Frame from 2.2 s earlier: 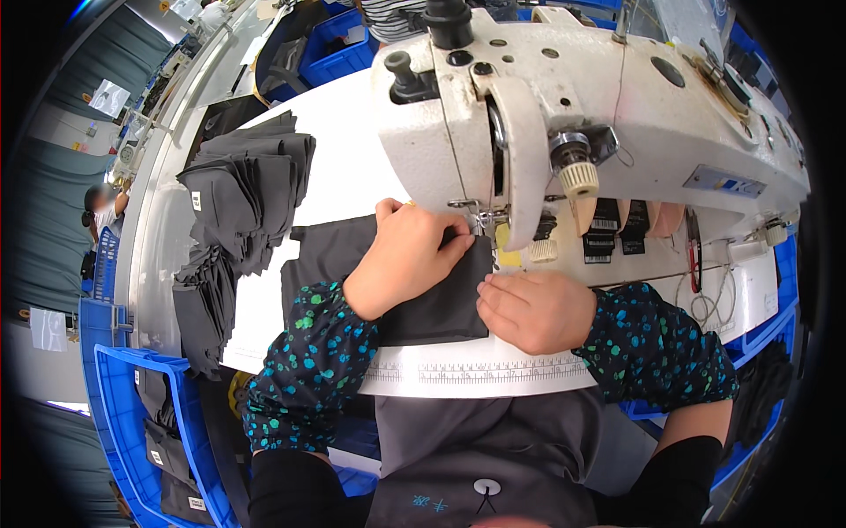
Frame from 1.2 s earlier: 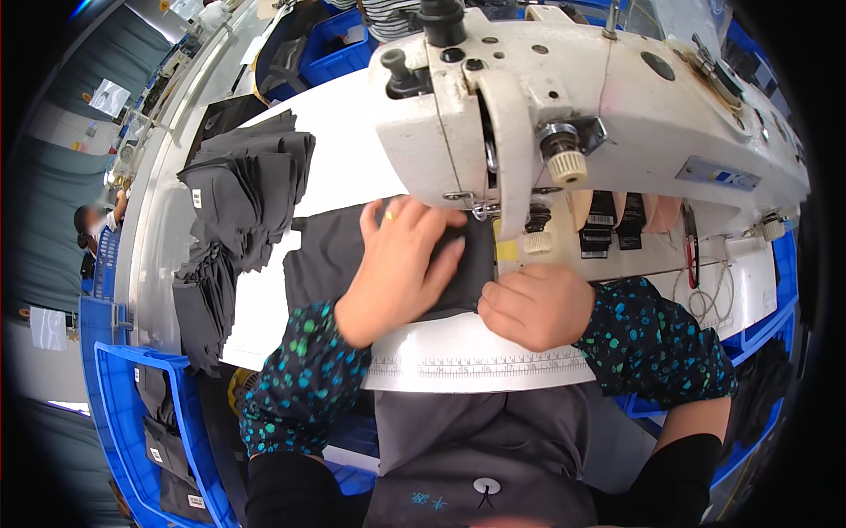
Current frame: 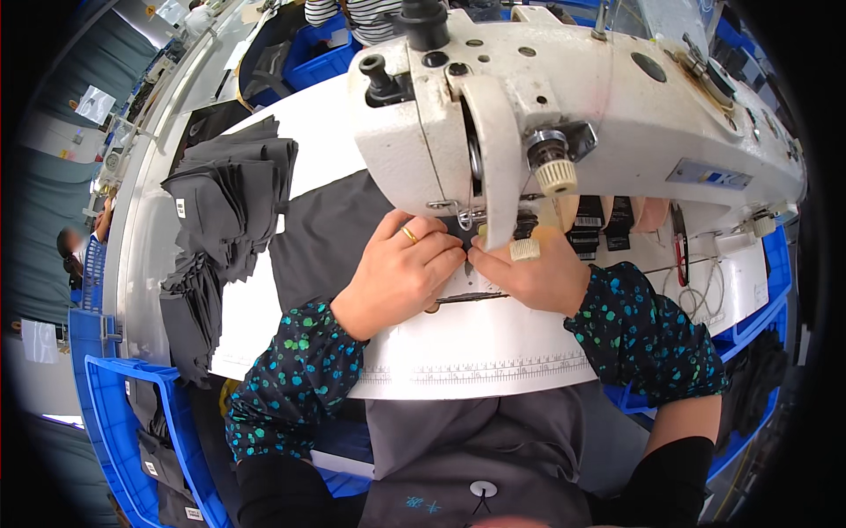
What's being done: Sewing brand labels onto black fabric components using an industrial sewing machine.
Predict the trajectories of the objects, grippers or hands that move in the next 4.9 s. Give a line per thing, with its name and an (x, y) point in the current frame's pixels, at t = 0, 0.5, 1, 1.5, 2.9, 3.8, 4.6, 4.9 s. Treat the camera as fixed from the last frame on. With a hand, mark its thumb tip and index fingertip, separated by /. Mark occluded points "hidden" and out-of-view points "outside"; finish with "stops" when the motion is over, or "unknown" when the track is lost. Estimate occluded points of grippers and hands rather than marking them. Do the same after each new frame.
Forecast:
black fabric pouch with brand label: (370, 238) (366, 235) (366, 233) (358, 219) (349, 255) (314, 255) (306, 316) (303, 314)
left hand: (441, 277)/(458, 250) (435, 293)/(463, 262) (435, 282)/(460, 257) (431, 242)/(452, 227) (432, 288)/(429, 239) (380, 274)/(400, 252) (374, 343)/(400, 319) (364, 328)/(364, 312)
right hand: (489, 271)/(477, 256) (501, 272)/(484, 259) (496, 277)/(487, 264) (488, 248)/(505, 245) (508, 346)/(506, 335) unknown

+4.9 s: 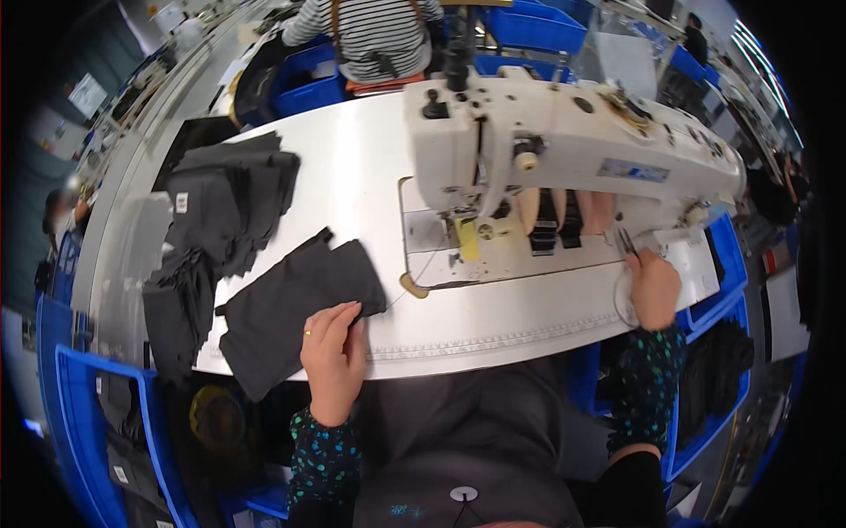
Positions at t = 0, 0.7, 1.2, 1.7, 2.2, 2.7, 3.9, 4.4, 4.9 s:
black fabric pouch with brand label: (299, 309) (297, 313) (298, 311) (294, 310) (395, 315) (414, 343) (426, 406) (417, 397) (346, 351)
red and black thread snips on a cord: (631, 251) (424, 305) (592, 290) (625, 239) stops
left hand: (355, 324)/(357, 307) (360, 329)/(359, 322) (344, 334)/(350, 320) (332, 329)/(340, 317) (365, 342)/(386, 325) (314, 393)/(340, 364) (416, 362)/(406, 354) (396, 347)/(389, 350) (377, 284)/(372, 276)
right hand: (631, 256)/(640, 264) (423, 318)/(432, 301) (586, 299)/(597, 284) (620, 243)/(630, 230) (431, 380)/(468, 292) (494, 365)/(505, 326) (446, 372)/(452, 349) (460, 372)/(458, 356) (430, 364)/(418, 350)

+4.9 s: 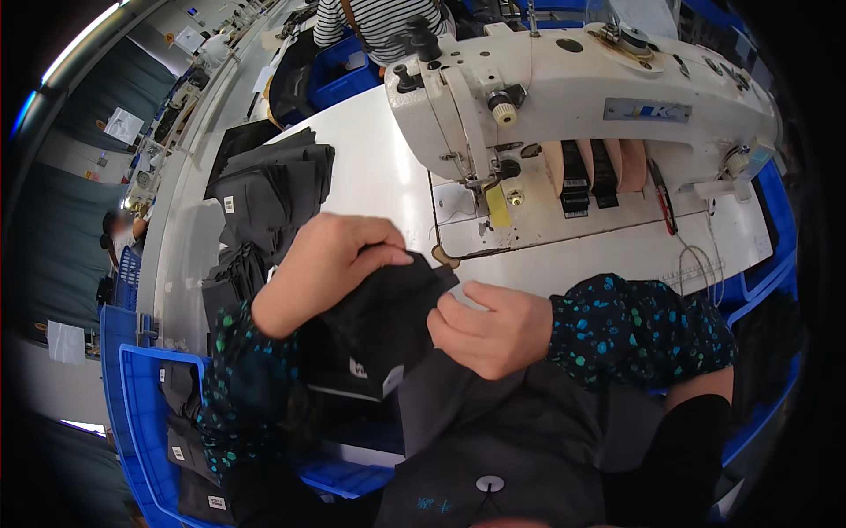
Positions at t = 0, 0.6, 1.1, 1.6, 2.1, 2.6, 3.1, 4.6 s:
black fabric pouch with brand label: (374, 323) (427, 269) (425, 257) (421, 251) (396, 233) (398, 234) (384, 211) (344, 226)
left hand: (401, 258)/(397, 250) (463, 219)/(452, 207) (450, 212)/(450, 185) (438, 201)/(437, 179) (449, 253)/(457, 232) (447, 263)/(467, 234) (438, 221)/(449, 210) (311, 280)/(299, 252)
right hand: (459, 335)/(445, 321) (491, 292)/(481, 274) (488, 274)/(482, 252) (486, 267)/(482, 249) (489, 266)/(488, 254) (494, 284)/(487, 264) (491, 253)/(496, 245) (410, 278)/(381, 222)

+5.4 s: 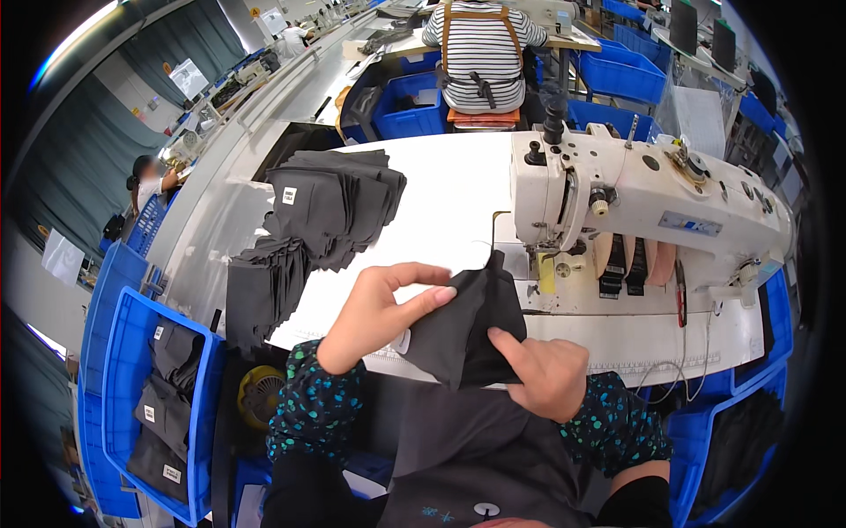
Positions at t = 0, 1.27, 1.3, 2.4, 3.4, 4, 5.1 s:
black fabric pouch with brand label: (465, 327) (466, 313) (468, 314) (473, 306) (460, 273) (460, 272) (451, 240)
left hand: (439, 291)/(438, 275) (504, 275)/(501, 266) (505, 275)/(503, 264) (494, 263)/(500, 244) (500, 298)/(517, 284) (503, 305)/(518, 285) (501, 266)/(497, 265)
right hand: (512, 366)/(496, 328) (520, 339)/(522, 329) (521, 338)/(522, 329) (525, 330)/(527, 319) (525, 329)/(526, 315) (526, 333)/(526, 316) (532, 310)/(536, 309)

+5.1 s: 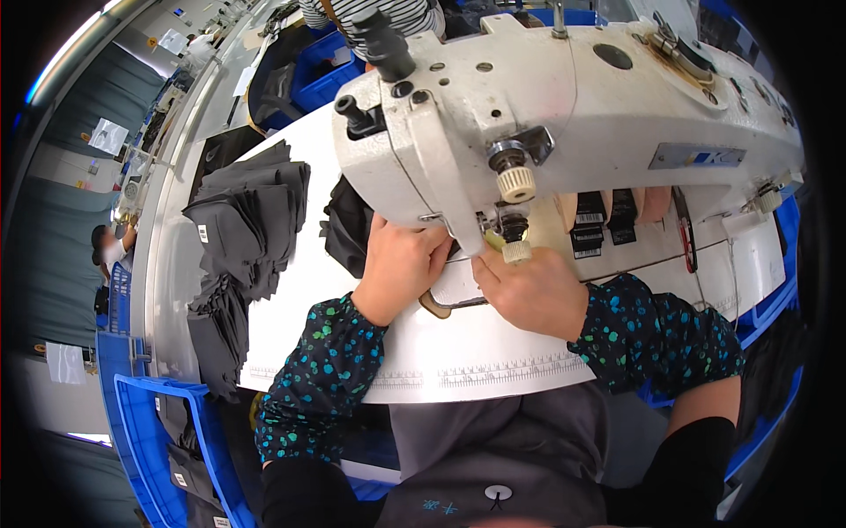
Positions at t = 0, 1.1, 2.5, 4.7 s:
black fabric pouch with brand label: (370, 227) (362, 363) (450, 412) (502, 364)
left hand: (444, 237)/(438, 238) (307, 369)/(284, 342) (380, 473)/(390, 468) (529, 393)/(540, 349)
right hand: (493, 284)/(498, 282) (407, 355)/(443, 345) (588, 353)/(562, 335) (615, 326)/(599, 314)

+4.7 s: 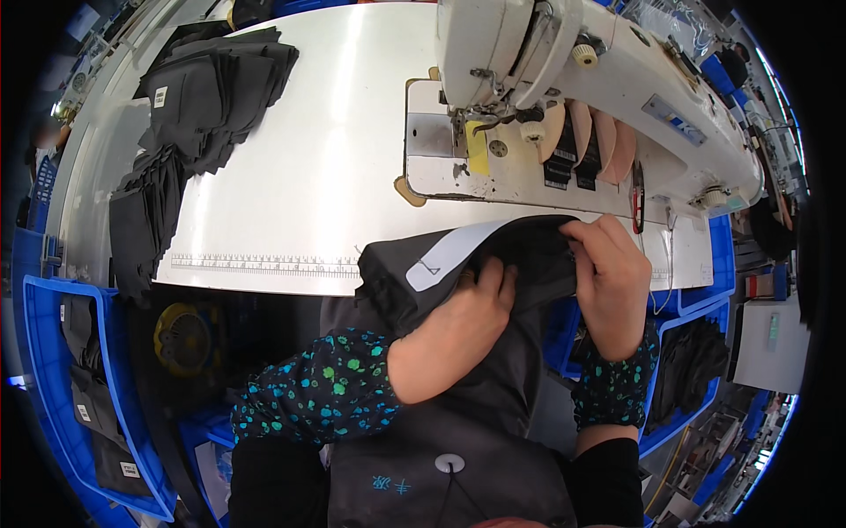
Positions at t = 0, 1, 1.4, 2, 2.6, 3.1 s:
black fabric pouch with brand label: (463, 271) (421, 262) (385, 267) (391, 273) (391, 272) (375, 295)
left hand: (483, 309)/(498, 265) (341, 289)/(317, 298) (270, 295)/(257, 310) (310, 288)/(289, 288) (304, 283)/(293, 249) (280, 280)/(271, 255)
right hand: (579, 245)/(569, 228) (394, 298)/(386, 262) (384, 318)/(397, 297) (388, 307)/(382, 282) (386, 313)/(370, 283) (455, 355)/(448, 344)

